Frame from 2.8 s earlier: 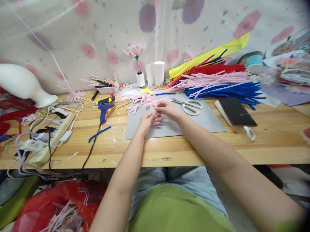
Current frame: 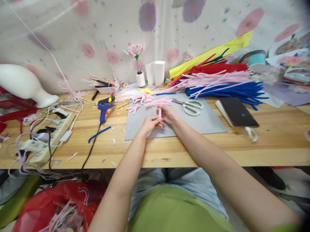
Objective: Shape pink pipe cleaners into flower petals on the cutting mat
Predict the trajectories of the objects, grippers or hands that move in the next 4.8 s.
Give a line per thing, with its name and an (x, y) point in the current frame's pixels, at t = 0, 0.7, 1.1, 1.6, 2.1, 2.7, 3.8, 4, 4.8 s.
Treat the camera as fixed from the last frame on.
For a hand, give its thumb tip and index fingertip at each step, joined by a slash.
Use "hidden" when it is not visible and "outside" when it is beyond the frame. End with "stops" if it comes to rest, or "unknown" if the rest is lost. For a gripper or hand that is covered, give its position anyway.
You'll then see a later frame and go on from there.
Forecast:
short pink pipe cleaner: (160, 113) (165, 114) (164, 117) stops
short pink pipe cleaner: hidden hidden (136, 108) (161, 109) (162, 111) (151, 117) stops
short pink pipe cleaner: hidden hidden hidden (137, 110) (137, 110) (139, 109) (162, 111) (159, 110) (155, 117)
short pink pipe cleaner: hidden hidden hidden (133, 108) (133, 108) (133, 108) (133, 108) (133, 108) (153, 106)
left hand: (164, 118)/(163, 120) (153, 112)/(154, 116) (136, 110)/(135, 111) (163, 114)/(160, 115) (164, 114)/(161, 116) (138, 111)/(135, 109) (162, 114)/(161, 115) (159, 113)/(157, 115) (151, 108)/(149, 109)

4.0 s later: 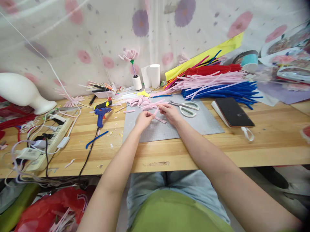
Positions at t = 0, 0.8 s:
short pink pipe cleaner: (155, 113) (152, 120)
short pink pipe cleaner: (129, 111) (149, 109)
left hand: (156, 116)/(154, 118) (148, 111)/(146, 112)

